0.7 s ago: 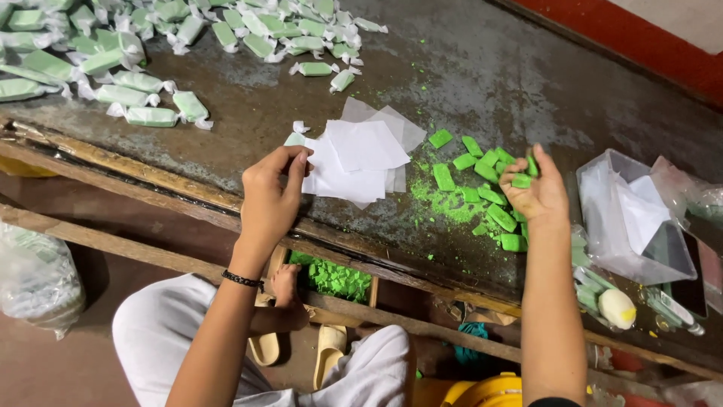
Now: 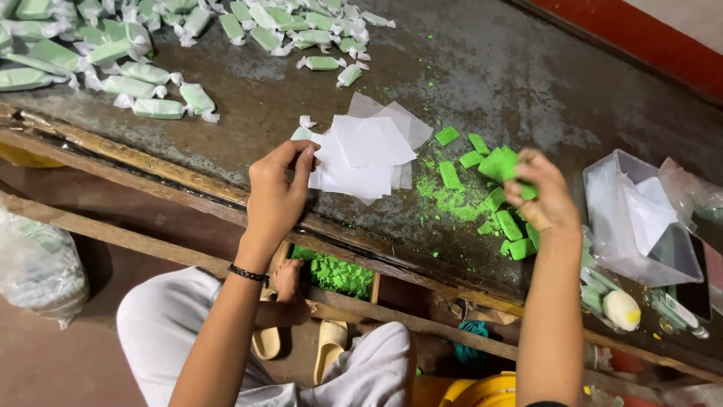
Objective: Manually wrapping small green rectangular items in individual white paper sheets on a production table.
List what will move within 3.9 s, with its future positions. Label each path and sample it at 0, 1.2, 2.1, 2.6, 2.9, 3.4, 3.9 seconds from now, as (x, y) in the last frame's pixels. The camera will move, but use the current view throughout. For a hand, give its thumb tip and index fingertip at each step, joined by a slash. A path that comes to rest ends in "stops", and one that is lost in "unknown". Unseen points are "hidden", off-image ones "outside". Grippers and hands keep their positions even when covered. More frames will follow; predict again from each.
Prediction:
handful of green rectangular candies: (506, 170) (511, 202) (530, 208) (525, 195) stops
green rectangular candy: hidden hidden hidden (485, 194) (467, 202) (487, 197) (499, 195)
right hand: (520, 167)/(519, 161) (494, 186)/(492, 179) (530, 191)/(530, 184) (466, 198)/(464, 195) (453, 212)/(454, 201) (468, 204)/(468, 191) (477, 192)/(478, 184)

